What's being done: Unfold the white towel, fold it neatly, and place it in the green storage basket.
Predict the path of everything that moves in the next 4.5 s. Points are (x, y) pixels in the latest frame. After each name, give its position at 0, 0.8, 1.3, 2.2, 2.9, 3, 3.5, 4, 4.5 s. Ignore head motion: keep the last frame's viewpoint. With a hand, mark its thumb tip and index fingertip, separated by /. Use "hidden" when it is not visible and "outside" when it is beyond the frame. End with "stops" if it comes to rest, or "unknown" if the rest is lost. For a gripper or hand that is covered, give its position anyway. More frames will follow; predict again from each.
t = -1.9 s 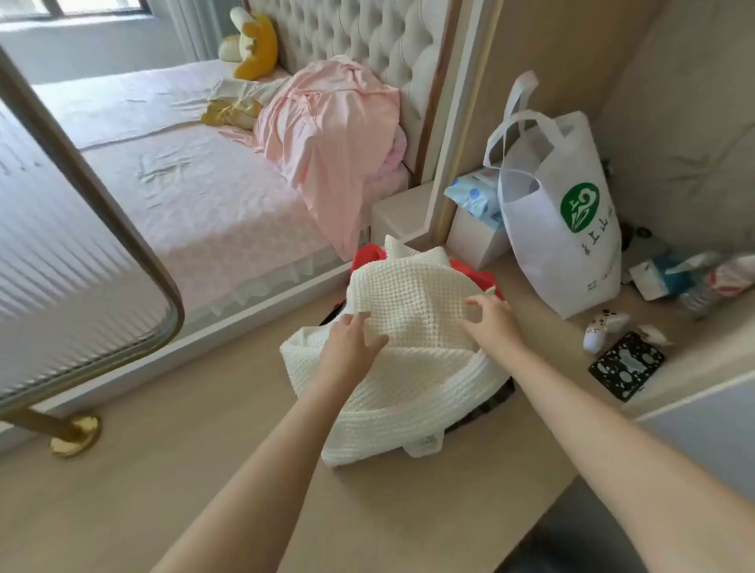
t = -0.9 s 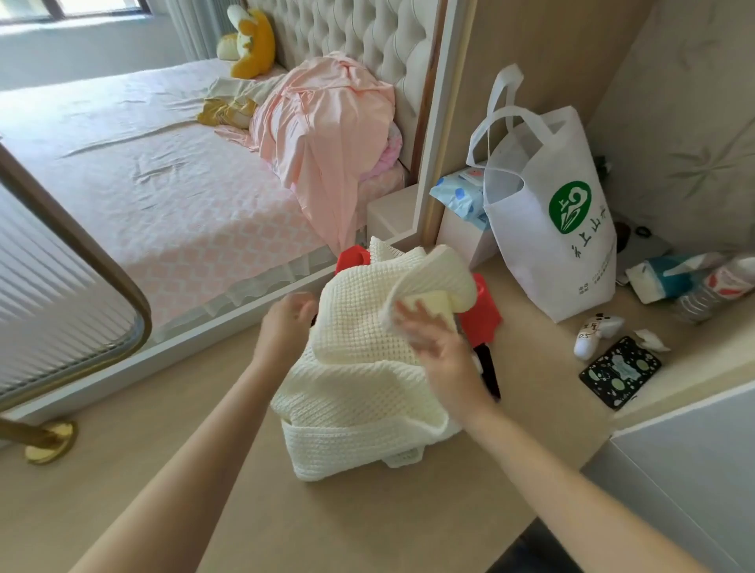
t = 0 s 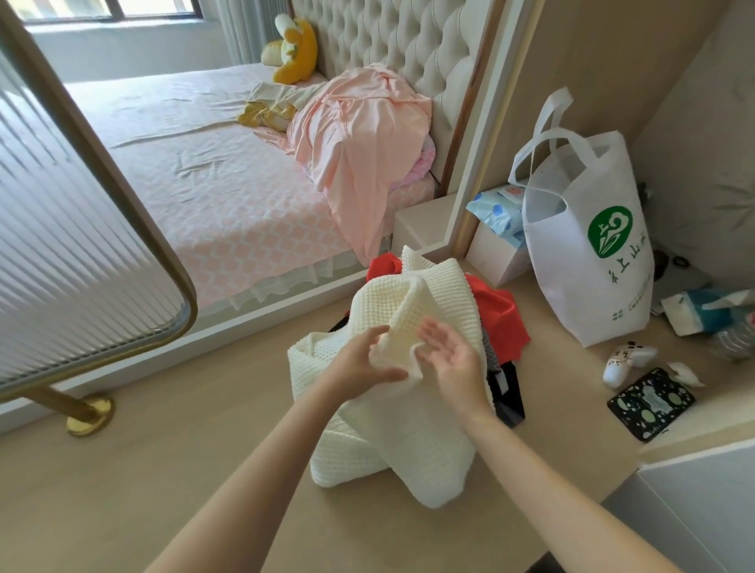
white waffle-knit towel: (399, 390) (371, 404) (347, 407) outside outside outside outside outside outside
left hand: (406, 368)/(393, 328) (271, 392)/(284, 408) outside outside unknown
right hand: (430, 351)/(423, 317) (349, 357)/(334, 322) (282, 442)/(268, 426) outside outside outside outside outside outside

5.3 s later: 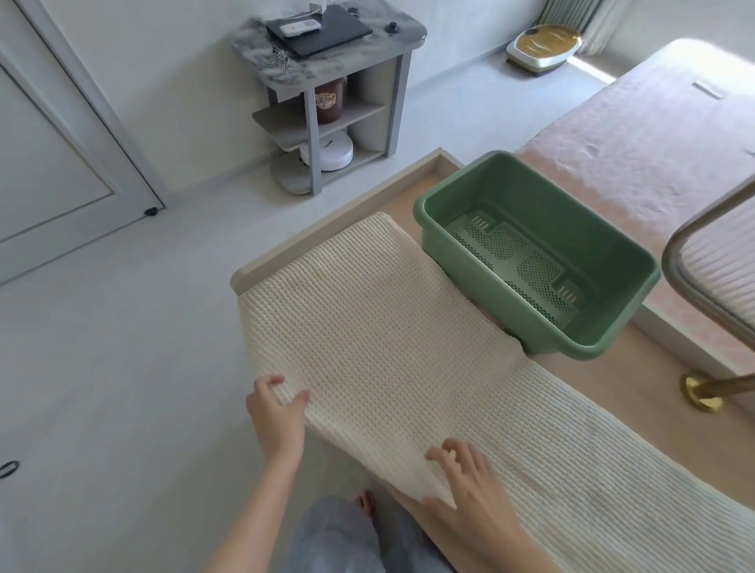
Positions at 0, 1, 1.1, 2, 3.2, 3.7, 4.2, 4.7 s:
white waffle-knit towel: (484, 413) (559, 468) (571, 471) (600, 495) (587, 522) (593, 538) (617, 554) outside
left hand: (308, 392)/(284, 381) (468, 518)/(470, 507) (482, 490)/(474, 479) (509, 487)/(501, 479) (525, 489)/(525, 438) (532, 504)/(514, 447) outside/(686, 543) outside
right hand: (422, 506)/(427, 470) outside outside outside/(582, 571) (622, 549)/(657, 506) outside/(718, 560) outside outside

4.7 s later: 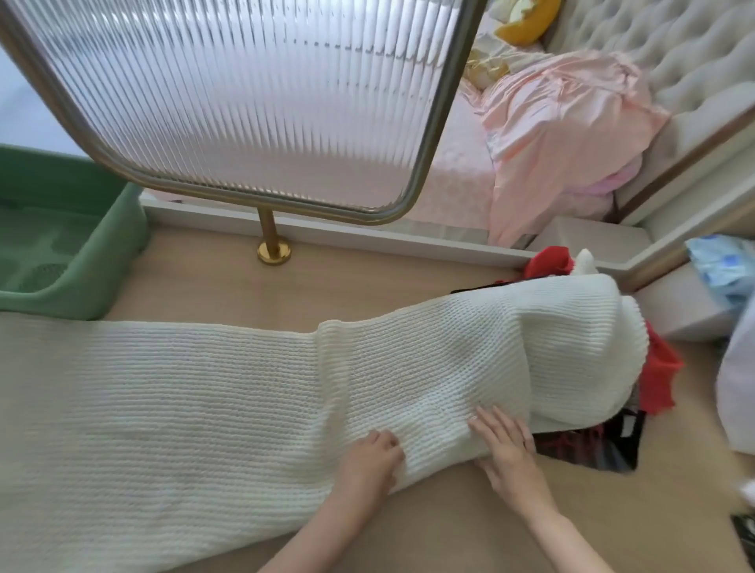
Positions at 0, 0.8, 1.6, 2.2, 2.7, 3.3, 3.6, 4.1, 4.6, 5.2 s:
white waffle-knit towel: (277, 419) (281, 432) (266, 455) (260, 451) (328, 446) (466, 422) (524, 442) (518, 465) (538, 459) (552, 454)
left hand: (396, 532)/(397, 490) (373, 496)/(383, 454) (349, 510)/(357, 474) (342, 464)/(351, 441) (438, 375)/(433, 350) (525, 326)/(511, 312) (610, 350)/(609, 342) (606, 386)/(616, 357) (675, 385)/(657, 347) (643, 369)/(657, 349)
right hand: (483, 484)/(471, 430) (495, 480)/(520, 454) (501, 572)/outside (430, 542)/(440, 504) (562, 460)/(580, 469) (604, 425)/(606, 430) (752, 531)/outside (667, 542)/(688, 561) (654, 462)/(654, 470) (668, 561)/(679, 551)

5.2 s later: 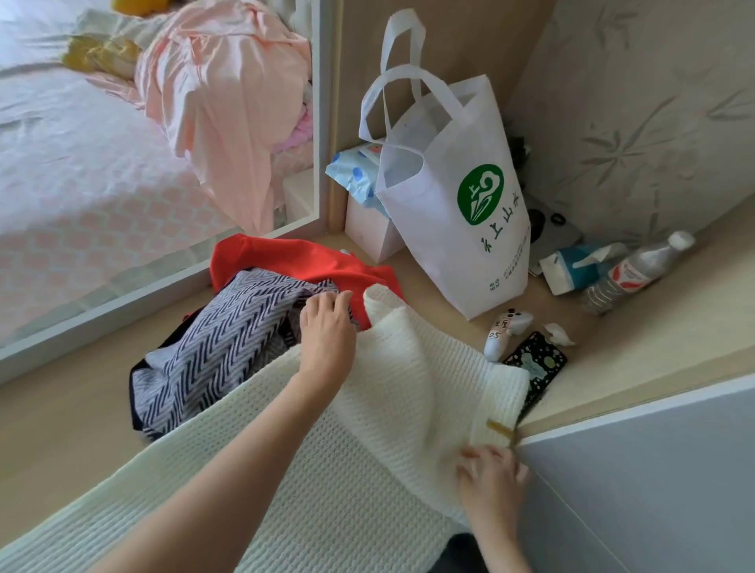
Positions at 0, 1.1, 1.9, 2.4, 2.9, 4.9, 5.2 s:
white waffle-knit towel: (313, 479) (279, 488) (239, 528) outside outside hidden hidden
left hand: (344, 326)/(346, 297) (383, 399)/(390, 390) (337, 481)/(342, 485) (210, 561)/(218, 545) outside unknown
right hand: (458, 471)/(461, 455) (465, 425)/(467, 413) (419, 356)/(409, 317) (262, 394)/(261, 394) (150, 505)/(124, 470) unknown

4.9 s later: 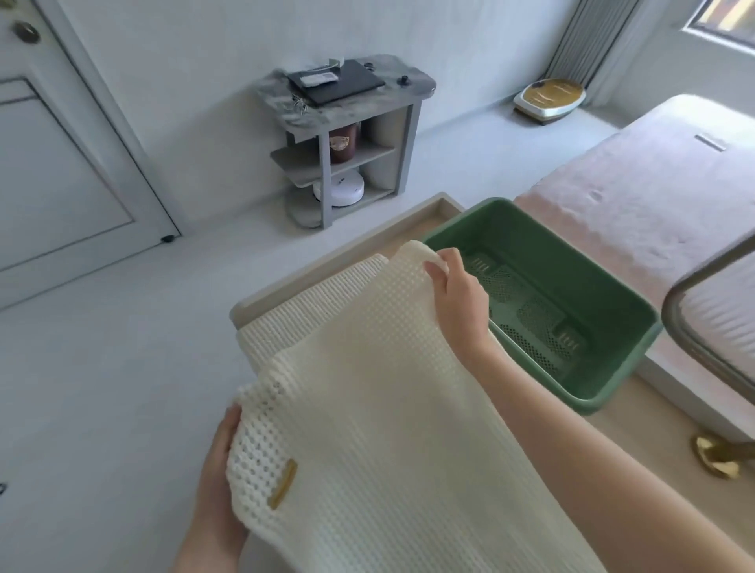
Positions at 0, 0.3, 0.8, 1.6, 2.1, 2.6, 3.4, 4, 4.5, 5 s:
white waffle-knit towel: (395, 431) (356, 388) (356, 371) (366, 374) (395, 406) (421, 432) (459, 469) (467, 483) (469, 475) (472, 469)
left hand: (248, 403)/(292, 400) (203, 341)/(238, 337) (207, 335)/(215, 334) (309, 344)/(309, 324) (354, 362)/(338, 336) (381, 383)/(367, 365) (470, 405)/(475, 380) (484, 393)/(485, 370) (492, 383)/(485, 365) (488, 377)/(475, 372)
right hand: (432, 261)/(437, 265) (392, 233)/(398, 241) (389, 242)/(395, 246) (378, 279)/(387, 258) (411, 355)/(416, 328) (447, 391)/(444, 365) (570, 486)/(578, 495) (571, 486)/(577, 477) (566, 450)/(572, 460) (568, 462)/(568, 462)

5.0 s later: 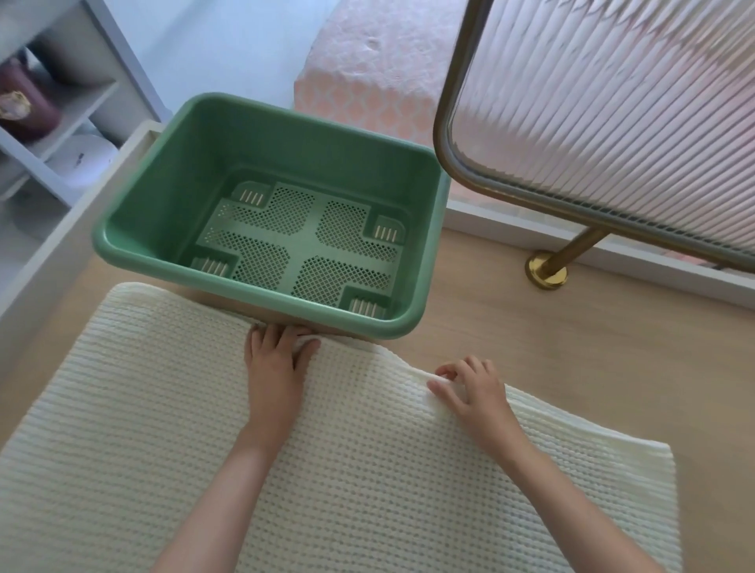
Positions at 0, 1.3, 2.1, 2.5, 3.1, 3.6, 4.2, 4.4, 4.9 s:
white waffle-knit towel: (342, 455) (391, 510) (375, 511) (378, 511) (384, 506) (382, 506) (386, 506) (390, 506) (384, 494)
left hand: (314, 339)/(304, 337) (388, 422)/(364, 370) (377, 414)/(366, 370) (375, 410)/(368, 370) (393, 420)/(373, 370) (383, 414)/(378, 368) (385, 414)/(376, 367) (387, 413)/(376, 366) (370, 369)/(373, 344)
right hand: (431, 377)/(433, 371) (712, 511)/(747, 530) (590, 510)/(592, 489) (665, 488)/(660, 498) (712, 466)/(696, 481) (672, 465)/(663, 463) (649, 464)/(679, 448) (632, 457)/(671, 427) (504, 398)/(507, 383)

